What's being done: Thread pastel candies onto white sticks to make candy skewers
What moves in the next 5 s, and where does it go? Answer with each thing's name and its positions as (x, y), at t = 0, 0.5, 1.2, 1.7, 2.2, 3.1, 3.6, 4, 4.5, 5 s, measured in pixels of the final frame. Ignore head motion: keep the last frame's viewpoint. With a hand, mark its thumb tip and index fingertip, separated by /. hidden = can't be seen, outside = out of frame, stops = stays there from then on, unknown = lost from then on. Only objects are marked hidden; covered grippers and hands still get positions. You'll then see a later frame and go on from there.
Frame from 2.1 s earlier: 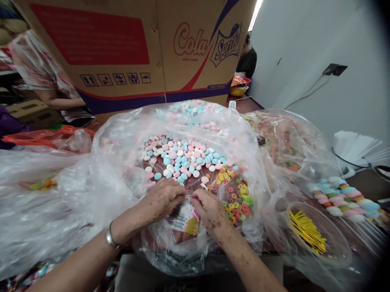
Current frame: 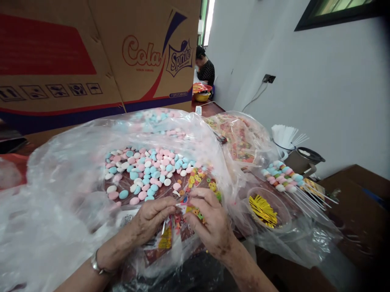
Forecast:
clear printed candy wrapper: (180, 211) (178, 213) (177, 207) (178, 209) (174, 203) (180, 222) (181, 223) (184, 222) (181, 218) (175, 225)
pastel candy skewer: hidden hidden hidden hidden hidden (205, 218) (199, 218) (195, 219) (185, 216) (177, 224)
left hand: (174, 207)/(178, 215) (173, 213)/(178, 215) (171, 209)/(171, 205) (169, 210)/(174, 211) (167, 206)/(171, 209) (173, 214)/(175, 221) (193, 233)/(185, 237) (198, 234)/(192, 234) (193, 238)/(187, 224) (178, 255)/(180, 238)
right hand: (190, 211)/(186, 207) (183, 216)/(184, 219) (181, 216)/(183, 224) (300, 176)/(300, 181) unknown

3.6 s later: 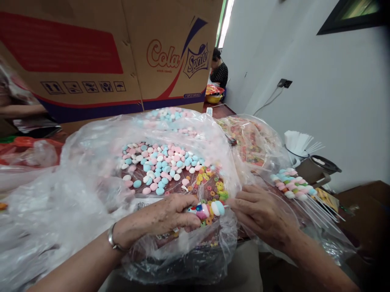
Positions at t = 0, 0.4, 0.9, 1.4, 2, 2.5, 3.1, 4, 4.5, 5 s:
clear printed candy wrapper: (191, 213) (194, 212) (190, 208) (185, 214) (189, 208) (192, 211) (184, 210) (176, 225) (173, 227) (201, 206)
pastel candy skewer: (207, 211) (203, 212) (194, 208) (187, 213) (189, 208) (191, 211) (182, 211) (176, 225) (173, 227) (204, 206)
left hand: (202, 222)/(194, 225) (206, 224)/(200, 224) (201, 227)/(195, 215) (187, 239)/(189, 226) (198, 221)/(196, 216) (202, 228)/(202, 218) (202, 186)/(191, 200) (197, 205)/(203, 216) (203, 213)/(191, 223) (200, 209)/(197, 219)
right hand: (231, 207)/(227, 212) (222, 209)/(227, 218) (212, 201)/(213, 208) (214, 210)/(211, 215) (212, 205)/(210, 215) (201, 208)/(201, 214) (207, 188)/(205, 183) (200, 203)/(197, 211) (200, 217)/(189, 203) (238, 198)/(231, 204)

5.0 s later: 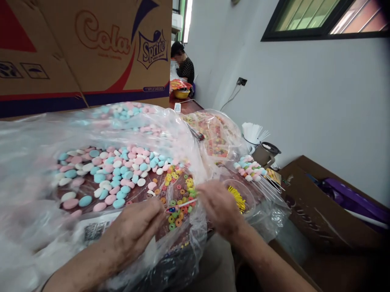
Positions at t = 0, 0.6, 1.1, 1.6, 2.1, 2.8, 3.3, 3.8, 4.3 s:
clear printed candy wrapper: (165, 213) (156, 211) (140, 237) (144, 240) (142, 241) (160, 238) (157, 230) (153, 213) (149, 195)
pastel candy skewer: (168, 211) (159, 208) (140, 237) (144, 240) (142, 241) (160, 238) (157, 230) (154, 209) (151, 187)
gold twist tie: hidden hidden hidden hidden hidden (184, 201) hidden hidden (148, 207)
left hand: (163, 216)/(160, 228) (159, 208)/(153, 221) (161, 211)/(155, 219) (164, 216)/(159, 225) (164, 216)/(159, 227) (177, 210)/(171, 218) (168, 215)/(165, 219) (161, 228)/(163, 232) (126, 164)/(152, 180)

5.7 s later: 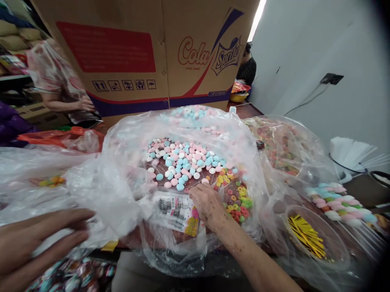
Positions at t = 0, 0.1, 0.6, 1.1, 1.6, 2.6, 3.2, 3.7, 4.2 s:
clear printed candy wrapper: (176, 213) (178, 213) (206, 200) (215, 203) (219, 205) (216, 209) (210, 209) (209, 221) (200, 235)
pastel candy skewer: hidden hidden hidden hidden hidden (307, 210) (255, 216) (242, 226) (234, 222)
right hand: (193, 195)/(190, 200) (193, 192)/(191, 200) (217, 197)/(223, 209) (225, 196)/(234, 215) (229, 203)/(233, 218) (362, 236)/(343, 226) (314, 233)/(297, 224) (291, 226)/(277, 223) (271, 219)/(264, 225)

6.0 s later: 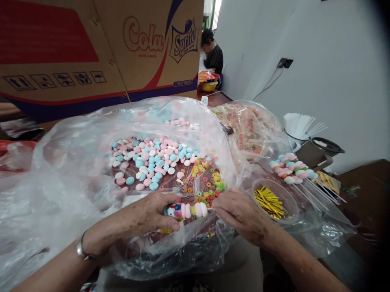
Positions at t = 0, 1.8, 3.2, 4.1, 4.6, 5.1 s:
pastel candy skewer: (188, 211) (180, 218) (179, 221) stops
right hand: (215, 206)/(217, 216) (205, 205)/(207, 213) (204, 218)/(210, 233) (208, 213)/(207, 221) (199, 218)/(202, 232) (202, 216)/(209, 230)

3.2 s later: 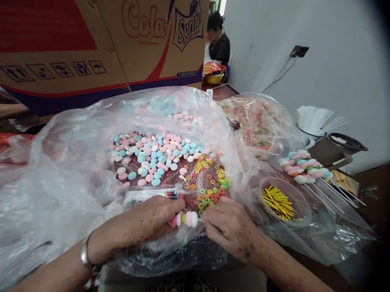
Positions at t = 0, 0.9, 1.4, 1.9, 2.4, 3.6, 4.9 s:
clear printed candy wrapper: (171, 221) (173, 220) (175, 219) (174, 219) (180, 228) (164, 192) (162, 186)
pastel candy skewer: (182, 219) (181, 216) (178, 218) (179, 218) (182, 228) (173, 196) (162, 187)
right hand: (208, 217)/(214, 233) (212, 212)/(211, 221) (202, 217)/(206, 232) (206, 215)/(213, 230) (200, 223)/(209, 234) (199, 211)/(196, 223) (177, 210)/(176, 223)

